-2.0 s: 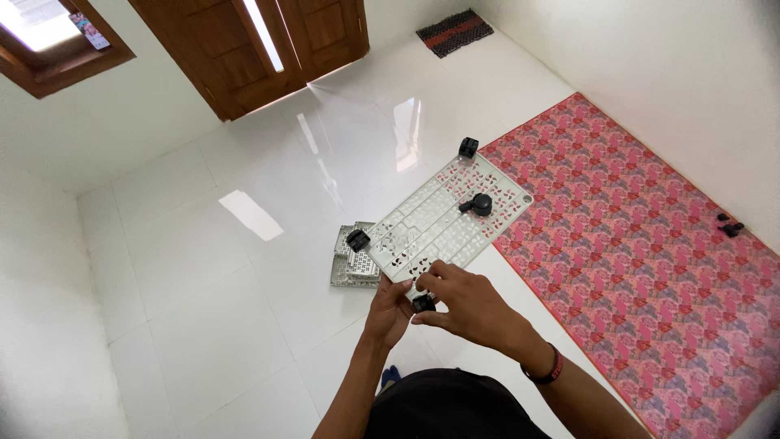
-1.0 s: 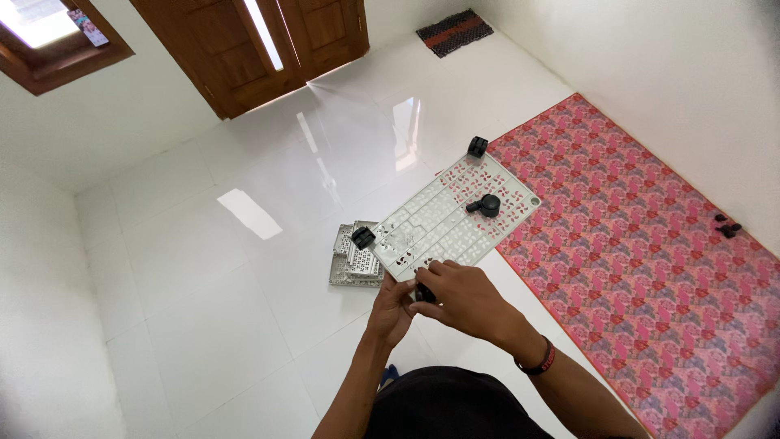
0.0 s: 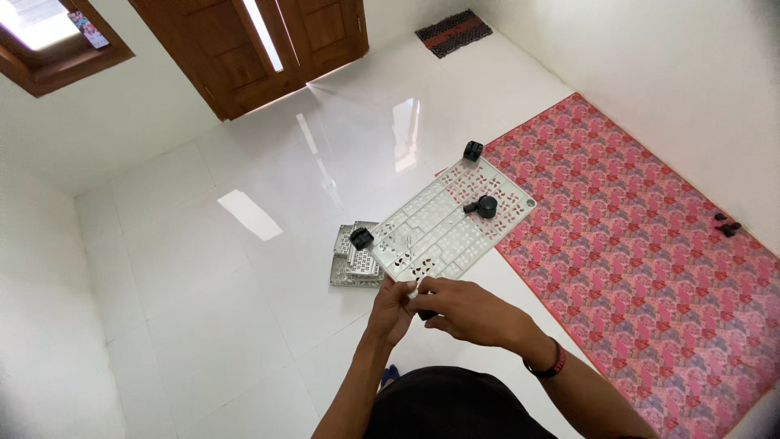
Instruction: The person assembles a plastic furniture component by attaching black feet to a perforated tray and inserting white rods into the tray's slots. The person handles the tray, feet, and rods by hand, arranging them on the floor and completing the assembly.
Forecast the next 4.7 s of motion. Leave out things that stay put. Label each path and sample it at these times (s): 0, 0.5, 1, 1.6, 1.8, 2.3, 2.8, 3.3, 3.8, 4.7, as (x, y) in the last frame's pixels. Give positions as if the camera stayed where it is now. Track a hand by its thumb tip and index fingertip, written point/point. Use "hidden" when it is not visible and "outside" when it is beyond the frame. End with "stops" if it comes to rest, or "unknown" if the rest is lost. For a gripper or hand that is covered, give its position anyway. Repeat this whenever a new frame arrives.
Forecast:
left hand: (411, 283)/(407, 257) (412, 286)/(412, 264) (410, 283)/(410, 266) (409, 271)/(413, 261) (406, 275)/(411, 263) (404, 272)/(413, 271) (408, 273)/(413, 263) (410, 272)/(413, 260) (408, 275)/(412, 268) (407, 271)/(410, 258)
right hand: (426, 331)/(410, 312) (417, 325)/(406, 312) (415, 316)/(416, 287) (414, 342)/(414, 313) (425, 337)/(412, 314) (414, 328)/(398, 299) (413, 318)/(430, 291) (412, 323)/(424, 302) (421, 327)/(405, 310) (406, 322)/(431, 299)

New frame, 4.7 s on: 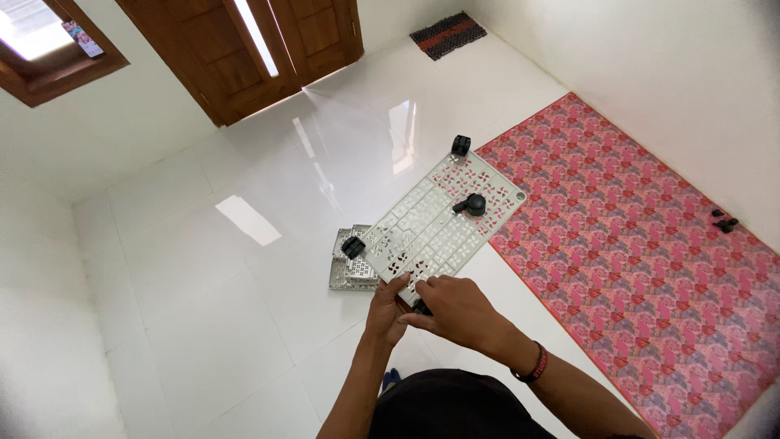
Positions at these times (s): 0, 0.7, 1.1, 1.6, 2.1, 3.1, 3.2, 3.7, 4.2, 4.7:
white perforated plastic tray: (438, 224) (442, 226) (440, 228) (436, 227) (438, 231) (445, 232) (445, 230) (429, 225) (419, 235) (430, 248)
black caster wheel: (422, 307) (415, 302) (414, 307) (417, 296) hidden hidden hidden (423, 296) (420, 305) (375, 315)
black caster wheel: (474, 205) (479, 207) (477, 209) (473, 208) (474, 212) (479, 210) (478, 207) (457, 198) (455, 204) (480, 243)
left hand: (404, 274)/(408, 261) (406, 278)/(412, 272) (405, 275)/(409, 271) (403, 278)/(406, 272) (405, 283)/(408, 284) (422, 288)/(428, 295) (422, 292)/(429, 294) (419, 282)/(421, 292) (402, 283)/(415, 280) (380, 287)/(392, 274)
right hand: (404, 324)/(429, 301) (411, 317)/(413, 293) (415, 319)/(403, 305) (418, 327)/(405, 306) (427, 318)/(425, 309) (433, 323)/(436, 311) (433, 322)/(433, 309) (422, 306)/(432, 293) (420, 286)/(440, 270) (510, 225)/(496, 228)

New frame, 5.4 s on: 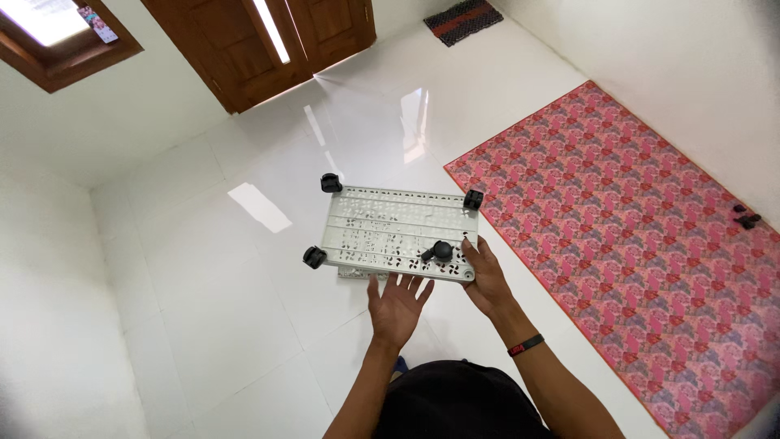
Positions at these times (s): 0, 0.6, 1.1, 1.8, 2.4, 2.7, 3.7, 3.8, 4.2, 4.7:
white perforated plastic tray: (400, 233) (376, 237) (375, 235) (365, 237) (368, 236) (372, 237) stops
black caster wheel: (314, 256) (290, 271) (286, 266) (276, 271) (278, 263) (281, 263) (284, 257) (286, 255) (280, 252) (281, 251)
black caster wheel: (441, 251) (424, 257) (418, 255) (448, 264) (444, 273) (441, 279) (438, 278) (438, 283) (442, 285) (444, 287)
left hand: (373, 275)/(401, 260) (398, 264)/(399, 256) (394, 264)/(394, 253) (385, 263)/(385, 252) (388, 262)/(388, 249) (390, 265)/(389, 249) stops
right hand: (467, 241)/(460, 232) (449, 249)/(469, 221) (421, 270)/(414, 242) (451, 277)/(439, 252) (458, 293)/(431, 275) (433, 302)/(430, 278) (436, 302)/(423, 282) (441, 299)/(426, 284) (433, 306)/(436, 274) (428, 310)/(453, 286)

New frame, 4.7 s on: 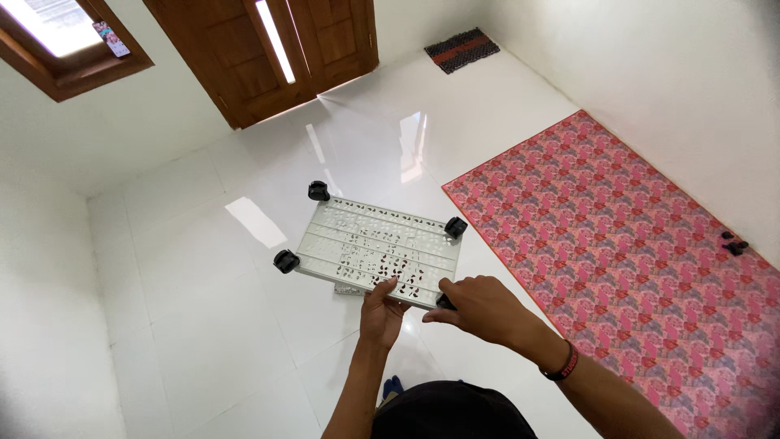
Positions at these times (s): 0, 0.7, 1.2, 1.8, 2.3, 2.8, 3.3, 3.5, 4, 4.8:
right hand: (431, 323)/(454, 300) (435, 328)/(436, 288) (431, 321)/(446, 302) (433, 308)/(448, 290) (443, 318)/(437, 298) (441, 320)/(436, 291) (431, 320)/(444, 293) (440, 329)/(429, 306) (427, 317)/(435, 285) (446, 320)/(435, 292)

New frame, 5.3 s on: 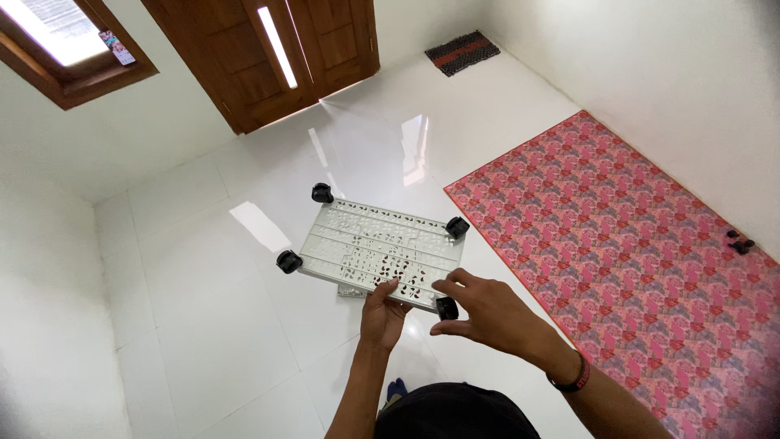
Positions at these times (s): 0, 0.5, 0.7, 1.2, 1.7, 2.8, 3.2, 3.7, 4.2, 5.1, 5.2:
right hand: (436, 333)/(436, 293) (432, 324)/(441, 300) (436, 325)/(429, 289) (438, 313)/(443, 298) (444, 317)/(443, 298) (441, 332)/(426, 306) (427, 310)/(443, 287) (436, 311)/(450, 296) (443, 320)/(442, 298) (426, 318)/(450, 298) (423, 315)/(453, 297)

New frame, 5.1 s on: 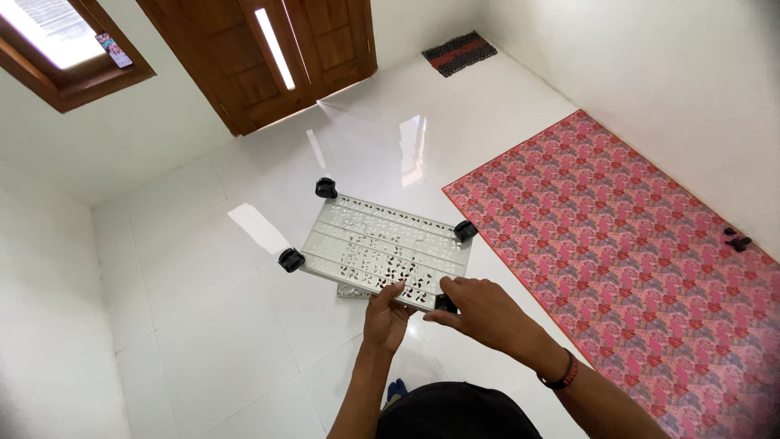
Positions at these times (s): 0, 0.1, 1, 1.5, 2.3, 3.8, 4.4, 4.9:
black caster wheel: (291, 260) (291, 259) (288, 258) (288, 261) (289, 262) (287, 247) (287, 253) (273, 266)
left hand: (398, 284)/(399, 272) (400, 283)/(400, 270) (393, 284)/(396, 270) (395, 284)/(395, 271) (395, 285)/(399, 271) (413, 292)/(413, 277) (421, 301)/(422, 287) (422, 305)/(430, 298)
right hand: (427, 319)/(452, 299) (425, 317)/(454, 298) (439, 330)/(435, 293) (425, 328)/(455, 311) (430, 325)/(432, 290) (431, 325)/(428, 300) (443, 328)/(438, 311) (445, 333)/(445, 310)

